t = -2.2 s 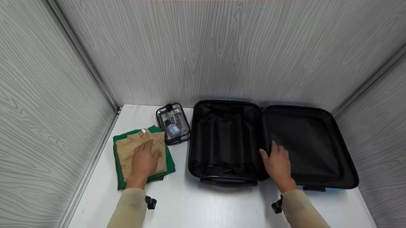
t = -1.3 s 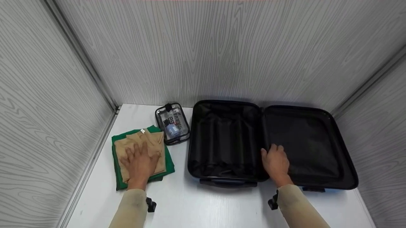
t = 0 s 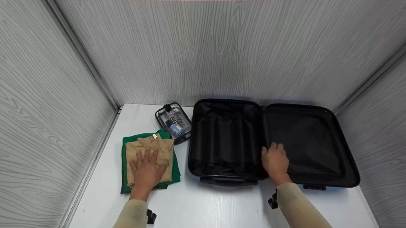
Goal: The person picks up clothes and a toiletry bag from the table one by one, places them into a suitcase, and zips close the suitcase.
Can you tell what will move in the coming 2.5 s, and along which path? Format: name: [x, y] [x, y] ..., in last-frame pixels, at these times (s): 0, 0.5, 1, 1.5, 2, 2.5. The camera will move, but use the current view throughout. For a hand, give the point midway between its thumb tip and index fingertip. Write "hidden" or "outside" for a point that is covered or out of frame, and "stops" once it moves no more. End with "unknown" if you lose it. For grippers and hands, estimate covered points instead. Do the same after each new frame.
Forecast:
folded tan shirt: [150, 161] [149, 160] [150, 161] [153, 158] [154, 157] [155, 154]
left hand: [158, 152] [128, 155] [132, 155] [139, 151] [141, 148] [145, 143]

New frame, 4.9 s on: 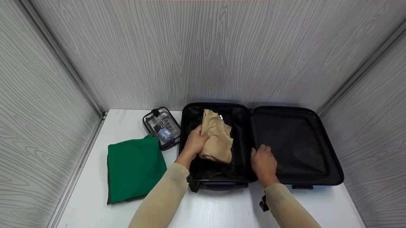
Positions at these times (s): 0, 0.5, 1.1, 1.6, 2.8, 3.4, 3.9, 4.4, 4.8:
folded tan shirt: [216, 137] [211, 142] [212, 143] [208, 144] stops
left hand: [207, 125] [200, 130] [198, 131] [196, 136] [199, 150] [195, 148] [184, 141] [156, 143] [135, 151]

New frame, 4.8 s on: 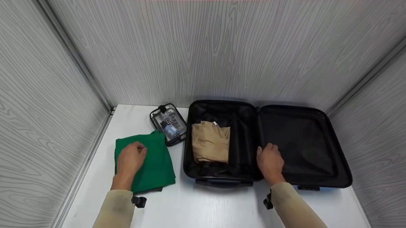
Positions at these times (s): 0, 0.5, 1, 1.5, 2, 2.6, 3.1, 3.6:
folded bright green shirt: [144, 163] [144, 163] [144, 163] [145, 162] [147, 161] [147, 161] [150, 155] [154, 151]
left hand: [142, 145] [122, 155] [115, 160] [121, 155] [127, 152] [127, 147] [136, 137] [146, 131]

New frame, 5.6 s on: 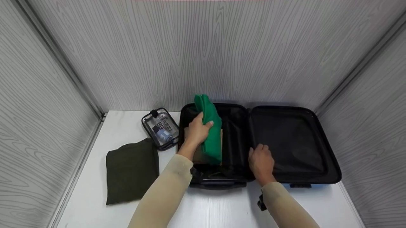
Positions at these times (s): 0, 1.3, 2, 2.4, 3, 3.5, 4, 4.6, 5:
folded bright green shirt: [211, 130] [209, 143] [207, 144] stops
left hand: [207, 112] [189, 124] [197, 132] [203, 148] [197, 149] [194, 147] [191, 147] [178, 147] [160, 148]

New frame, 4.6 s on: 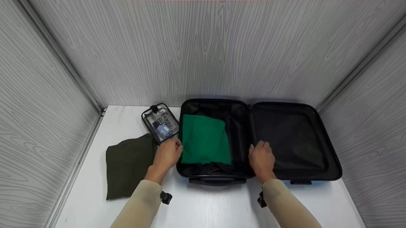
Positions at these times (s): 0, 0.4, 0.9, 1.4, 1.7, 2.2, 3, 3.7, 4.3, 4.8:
folded dark olive shirt: [132, 167] [132, 167] [132, 167] [132, 167] [132, 167] [132, 167] [135, 166] [136, 165] [136, 164] [140, 163]
left hand: [179, 143] [160, 144] [130, 152] [111, 162] [110, 162] [112, 163] [112, 161] [116, 158] [120, 159] [131, 153]

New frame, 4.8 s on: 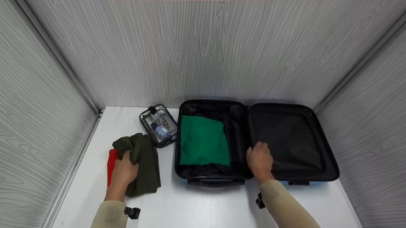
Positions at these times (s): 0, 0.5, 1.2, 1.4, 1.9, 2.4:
folded dark olive shirt: [138, 165] [138, 165] [138, 166] [139, 165] [136, 162] [148, 150]
left hand: [128, 155] [126, 156] [127, 152] [128, 153] [134, 146] [146, 133]

